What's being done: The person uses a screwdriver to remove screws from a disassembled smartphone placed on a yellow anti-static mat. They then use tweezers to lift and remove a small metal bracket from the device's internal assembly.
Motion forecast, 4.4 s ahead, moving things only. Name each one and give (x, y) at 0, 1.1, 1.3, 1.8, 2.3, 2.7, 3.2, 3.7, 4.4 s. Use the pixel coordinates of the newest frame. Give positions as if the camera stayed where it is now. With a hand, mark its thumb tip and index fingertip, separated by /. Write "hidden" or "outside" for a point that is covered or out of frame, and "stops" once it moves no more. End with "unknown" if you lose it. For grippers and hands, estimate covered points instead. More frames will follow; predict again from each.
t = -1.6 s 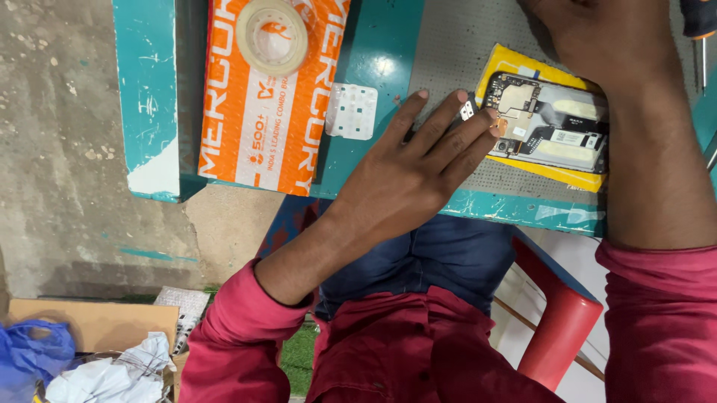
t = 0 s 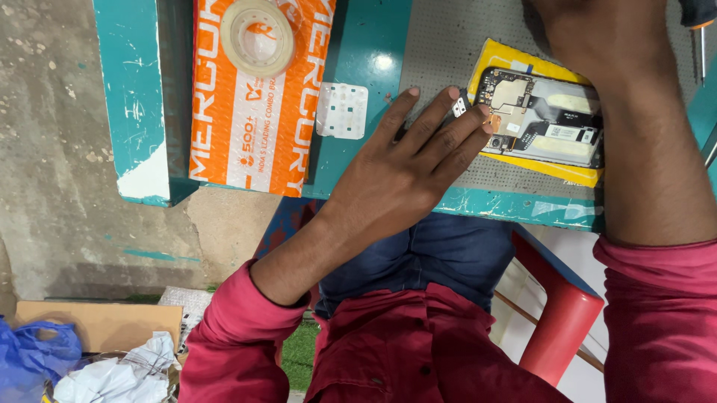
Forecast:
black and orange screwdriver: (698, 12) (698, 12) (698, 12) (698, 12) (698, 12) (698, 12) (698, 12) outside outside
right hand: (561, 1)/outside (605, 3)/(609, 13) (695, 72)/(692, 76) (715, 145)/(705, 138) outside (716, 185)/outside outside unknown

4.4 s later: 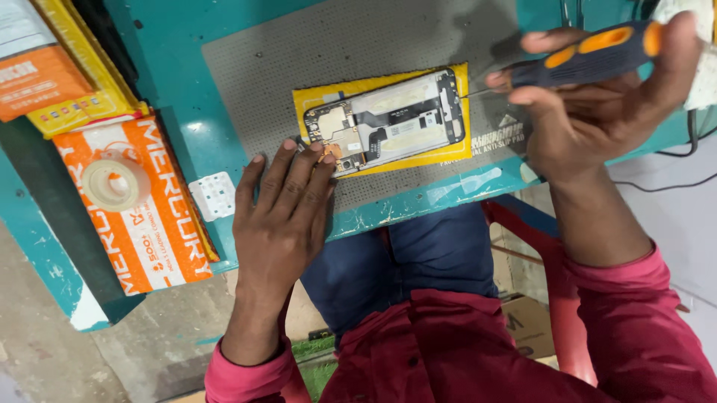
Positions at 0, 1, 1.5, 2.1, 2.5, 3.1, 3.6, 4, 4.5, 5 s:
black and orange screwdriver: (566, 66) (533, 83) (515, 69) (510, 74) (516, 74) (514, 74) (512, 93) (502, 83) (507, 78) (513, 83)
right hand: (522, 77)/(685, 35) (499, 96)/(604, 64) (487, 97)/(525, 34) (476, 108)/(533, 57) (501, 88)/(526, 68) (490, 105)/(537, 54) (474, 114)/(545, 65) (476, 108)/(538, 61) (463, 116)/(547, 68) (462, 107)/(555, 63)

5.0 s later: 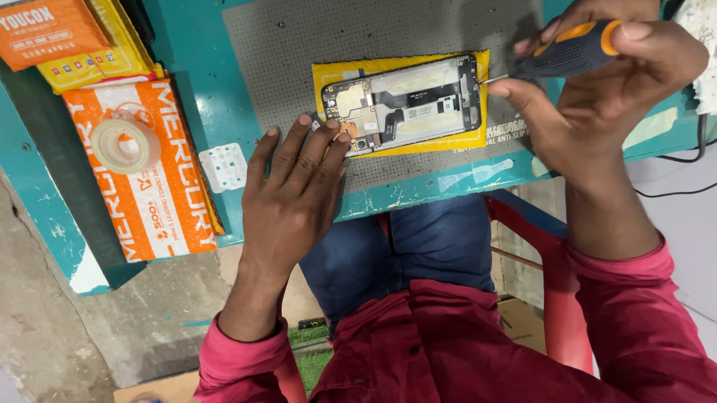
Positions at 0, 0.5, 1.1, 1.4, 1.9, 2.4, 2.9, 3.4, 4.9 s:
black and orange screwdriver: (557, 57) (552, 53) (551, 49) (551, 51) (544, 48) (601, 51) (542, 74) (536, 81) (527, 90)
right hand: (492, 89)/(604, 37) (493, 87)/(610, 32) (497, 108)/(604, 41) (499, 85)/(611, 31) (492, 99)/(615, 31) (520, 76)/(697, 27) (495, 96)/(610, 60) (482, 98)/(597, 72) (488, 113)/(553, 88)

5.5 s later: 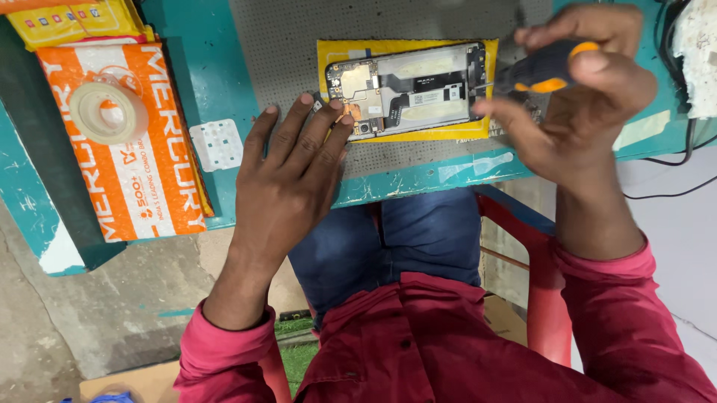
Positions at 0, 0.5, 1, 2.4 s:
right hand: (487, 98)/(581, 58) (501, 88)/(612, 34) (502, 96)/(587, 50) (498, 106)/(625, 49)

